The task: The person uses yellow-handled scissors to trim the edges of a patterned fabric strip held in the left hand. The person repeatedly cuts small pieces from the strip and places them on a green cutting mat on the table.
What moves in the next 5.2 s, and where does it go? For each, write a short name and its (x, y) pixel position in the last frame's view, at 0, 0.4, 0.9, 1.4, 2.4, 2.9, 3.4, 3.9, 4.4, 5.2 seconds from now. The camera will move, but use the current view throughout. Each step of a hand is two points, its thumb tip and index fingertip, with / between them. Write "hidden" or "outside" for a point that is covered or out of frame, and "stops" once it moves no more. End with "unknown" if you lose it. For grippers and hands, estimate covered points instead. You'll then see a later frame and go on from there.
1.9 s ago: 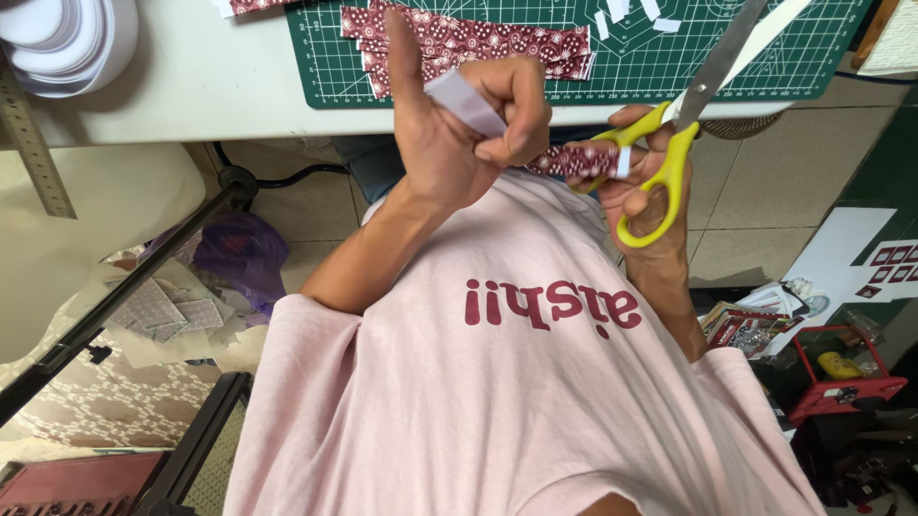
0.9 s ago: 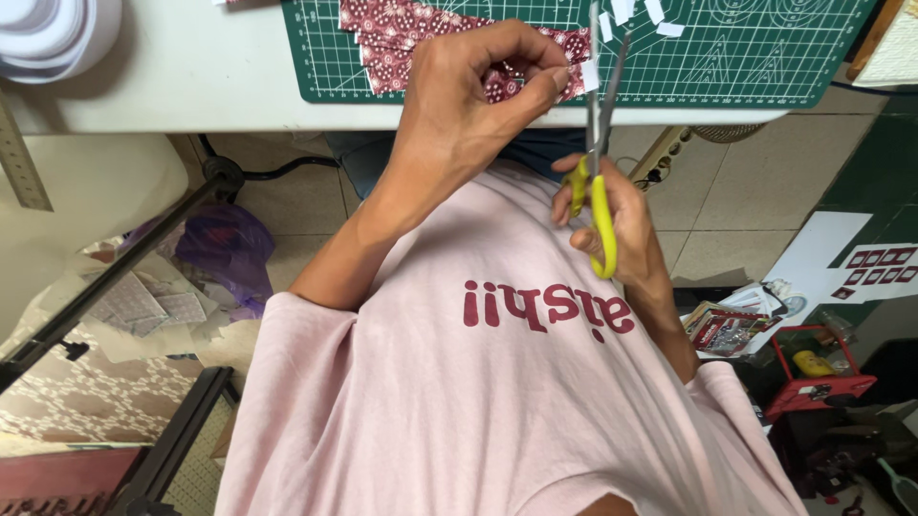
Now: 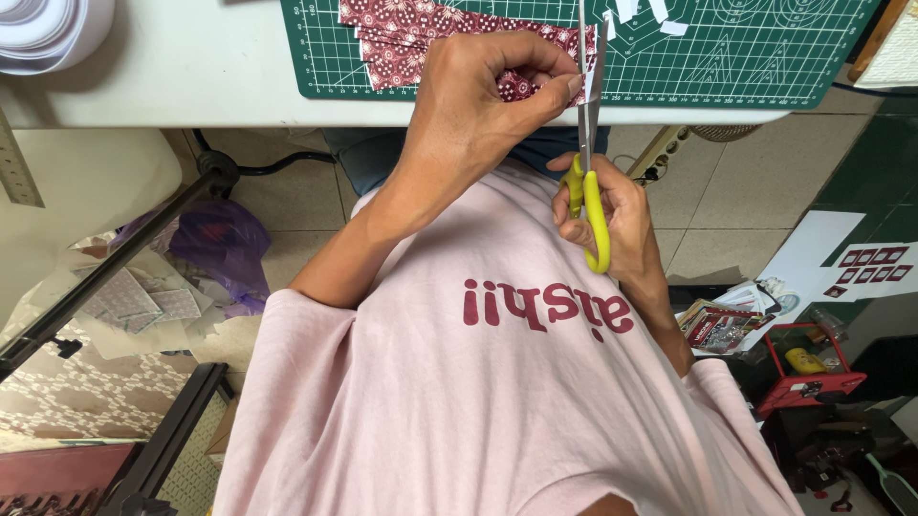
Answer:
yellow-handled scissors: (587, 143) (585, 144) (584, 143) (610, 124) (620, 119) (613, 125) (642, 115) (631, 120) (614, 125) (612, 125)
red patterned fabric strip: (519, 86) (516, 82) (522, 81) (547, 49) hidden hidden hidden hidden hidden hidden
red patterned fabric strip: hidden hidden hidden hidden hidden outside (507, 38) (546, 47) (553, 56) (553, 67)
left hand: (570, 78)/(574, 71) (572, 73)/(574, 65) (561, 78)/(567, 73) (570, 53)/(559, 38) outside outside (550, 37)/(542, 34) (592, 45)/(597, 28) (608, 54)/(615, 32) (611, 64)/(617, 42)
right hand: (560, 233)/(553, 171) (548, 220)/(556, 177) (546, 217)/(559, 175) (567, 186)/(577, 160) (575, 182)/(587, 150) (569, 192)/(580, 154) (601, 195)/(596, 137) (596, 200)/(587, 141) (583, 211)/(572, 149) (572, 199)/(573, 156)

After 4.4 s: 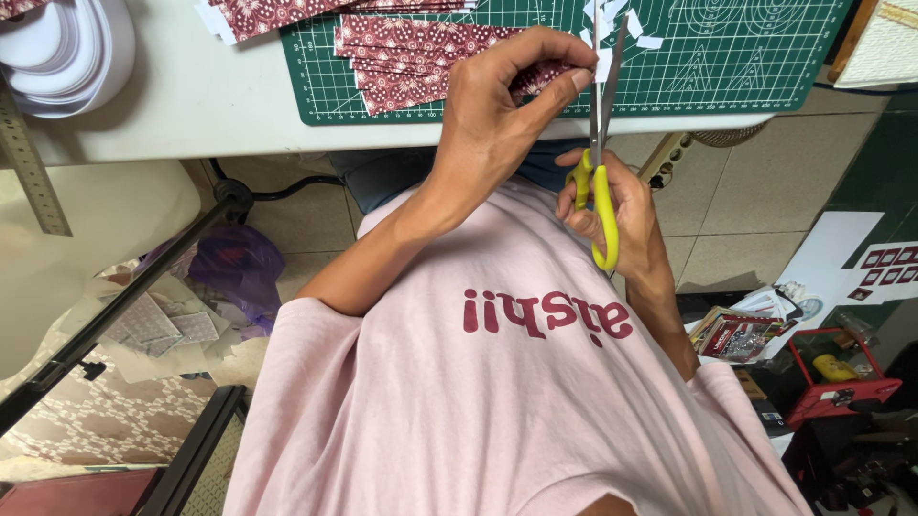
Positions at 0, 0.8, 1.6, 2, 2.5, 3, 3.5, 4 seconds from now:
yellow-handled scissors: (597, 139) (597, 139) (596, 140) (699, 95) (818, 94) (625, 138) (589, 137) (584, 134)
red patterned fabric strip: (532, 80) (533, 90) (532, 88) (558, 112) (553, 115) (516, 59) (521, 88) (515, 87)
left hand: (582, 75)/(587, 56) (585, 84)/(589, 64) (584, 80)/(588, 58) (593, 104)/(599, 71) (518, 119)/(508, 106) (544, 43)/(553, 33) (573, 76)/(572, 61) (567, 73)/(569, 60)
right hand: (571, 220)/(561, 164) (562, 211)/(563, 170) (558, 202)/(569, 179) (618, 150)/(645, 99) (692, 125)/(753, 93) (586, 224)/(581, 151) (560, 226)/(554, 161) (544, 218)/(553, 158)

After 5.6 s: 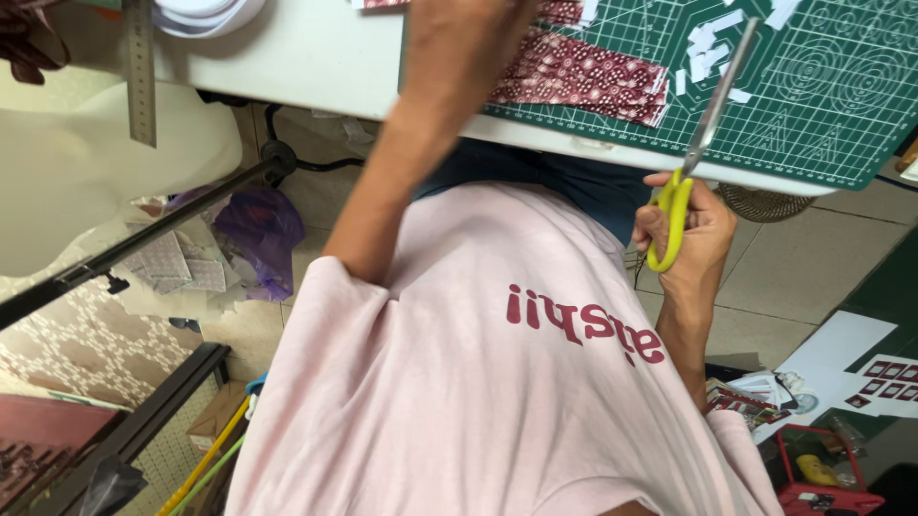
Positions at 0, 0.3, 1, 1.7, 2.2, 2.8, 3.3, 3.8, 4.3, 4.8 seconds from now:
yellow-handled scissors: (691, 158) (679, 157) (749, 142) (690, 165) (650, 163) (648, 159) (649, 160) (651, 163) (659, 162) (792, 141)
red patterned fabric strip: hidden hidden (577, 136) (608, 92) (606, 102) (603, 103) (604, 100) (610, 91) (619, 90) (644, 159)
right hand: (637, 203)/(648, 181) (626, 202)/(641, 179) (670, 181)/(694, 150) (644, 229)/(642, 172) (608, 233)/(611, 178) (598, 226)/(613, 179) (597, 219)/(616, 186) (600, 218)/(617, 191) (611, 212)/(627, 192) (688, 173)/(732, 141)

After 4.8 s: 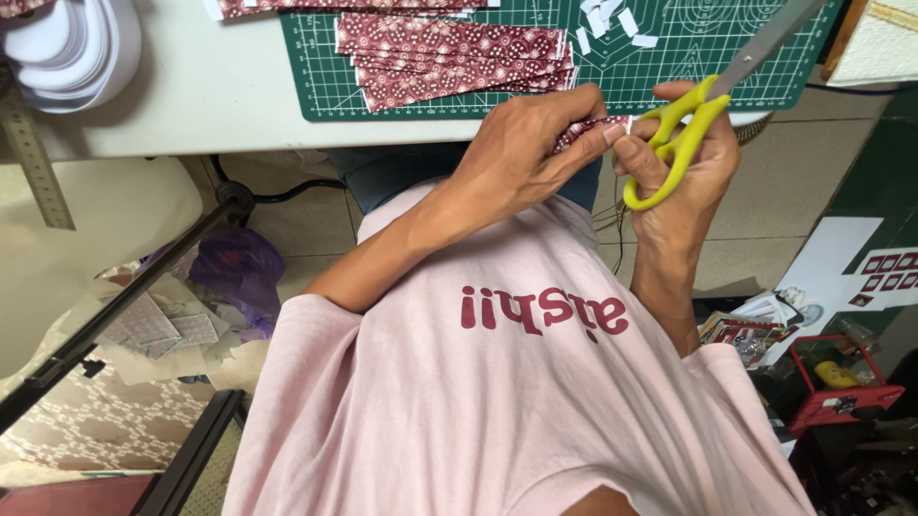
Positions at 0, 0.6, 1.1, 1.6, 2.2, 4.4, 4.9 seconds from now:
yellow-handled scissors: (720, 86) (784, 110) (633, 126) (580, 131) (581, 129) (609, 126) (583, 137)
red patterned fabric strip: (574, 133) (559, 54) (501, 40) (518, 74) (516, 76) hidden hidden
left hand: (619, 135)/(590, 130) (539, 50)/(525, 31) (525, 23)/(528, 20) (569, 57)/(564, 50) (567, 60)/(566, 52) unknown
right hand: (622, 139)/(662, 95) (668, 131)/(721, 108) (585, 202)/(591, 135) (558, 224)/(549, 153) (545, 214)/(552, 151) (566, 185)/(578, 148) (561, 228)/(547, 162)

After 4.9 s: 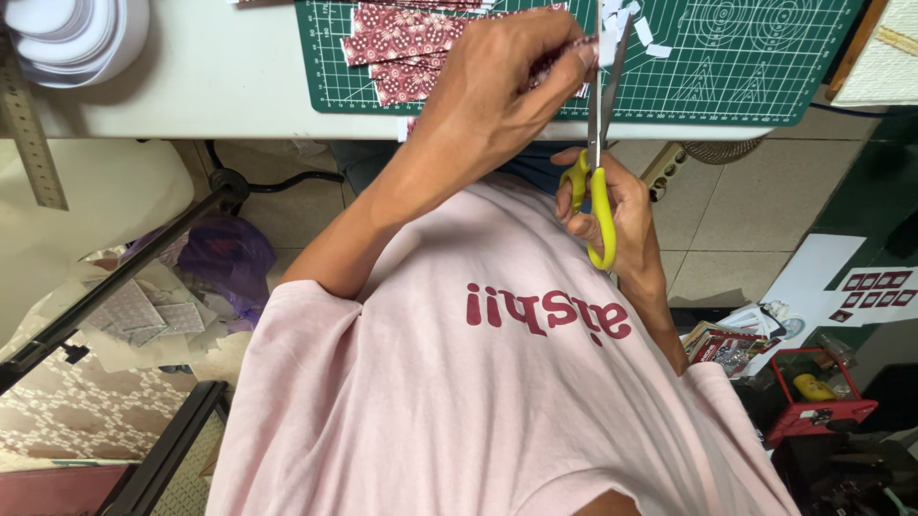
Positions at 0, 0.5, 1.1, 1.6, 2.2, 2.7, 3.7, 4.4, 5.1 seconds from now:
yellow-handled scissors: (597, 140) (600, 138) (598, 138) (597, 139) (602, 139) (741, 85) (604, 142) (583, 143) (582, 142)
red patterned fabric strip: (502, 89) (516, 107) (516, 108) (513, 109) (514, 104) (583, 135) (514, 58) (528, 88) (527, 89)
left hand: (591, 49)/(562, 70) (599, 75)/(569, 88) (595, 76)/(570, 92) (594, 72)/(572, 90) (594, 63)/(581, 87) (612, 135)/(608, 126) (560, 38)/(560, 41) (574, 79)/(564, 79) (574, 79)/(567, 81)
right hand: (573, 229)/(558, 164) (570, 220)/(562, 160) (561, 220)/(565, 161) (558, 212)/(568, 172) (563, 200)/(574, 171) (634, 131)/(677, 94) (577, 231)/(572, 156) (554, 232)/(555, 164) (546, 213)/(556, 170)

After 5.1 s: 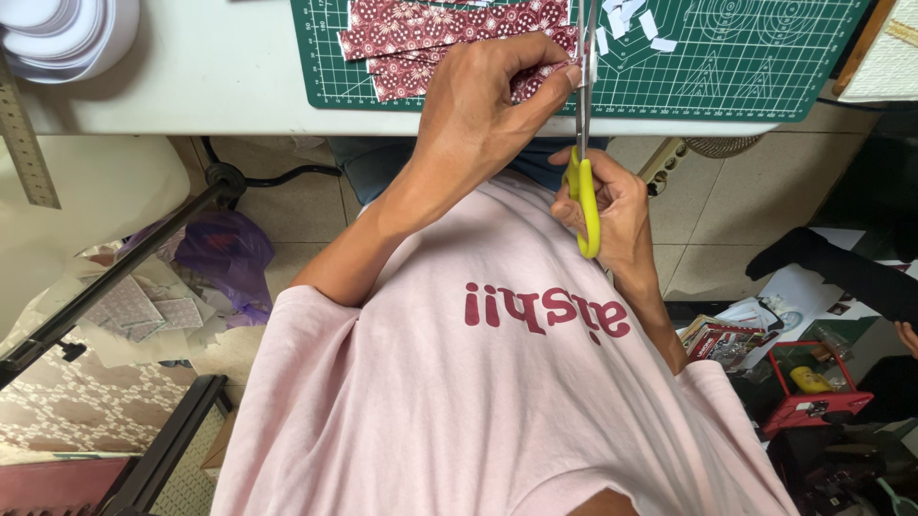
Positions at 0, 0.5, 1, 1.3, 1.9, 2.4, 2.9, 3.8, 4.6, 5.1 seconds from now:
yellow-handled scissors: (582, 136) (585, 136) (597, 130) (638, 118) (619, 119) (622, 118) (610, 119) (595, 119) stops
red patterned fabric strip: (526, 82) (530, 86) (497, 67) (415, 64) hidden hidden hidden hidden hidden hidden
red patterned fabric strip: hidden hidden hidden hidden hidden (386, 11) (472, 67) (508, 76) stops
left hand: (575, 71)/(567, 74) (576, 76)/(569, 75) (535, 41)/(532, 40) (543, 41)/(524, 28) unknown
right hand: (546, 208)/(555, 165) (547, 207)/(556, 166) (557, 193)/(569, 162) (589, 169)/(598, 145) (577, 174)/(587, 147) (583, 188)/(585, 144) (576, 206)/(568, 143) (565, 200)/(560, 142) (551, 190)/(561, 151) (553, 188)/(563, 156)

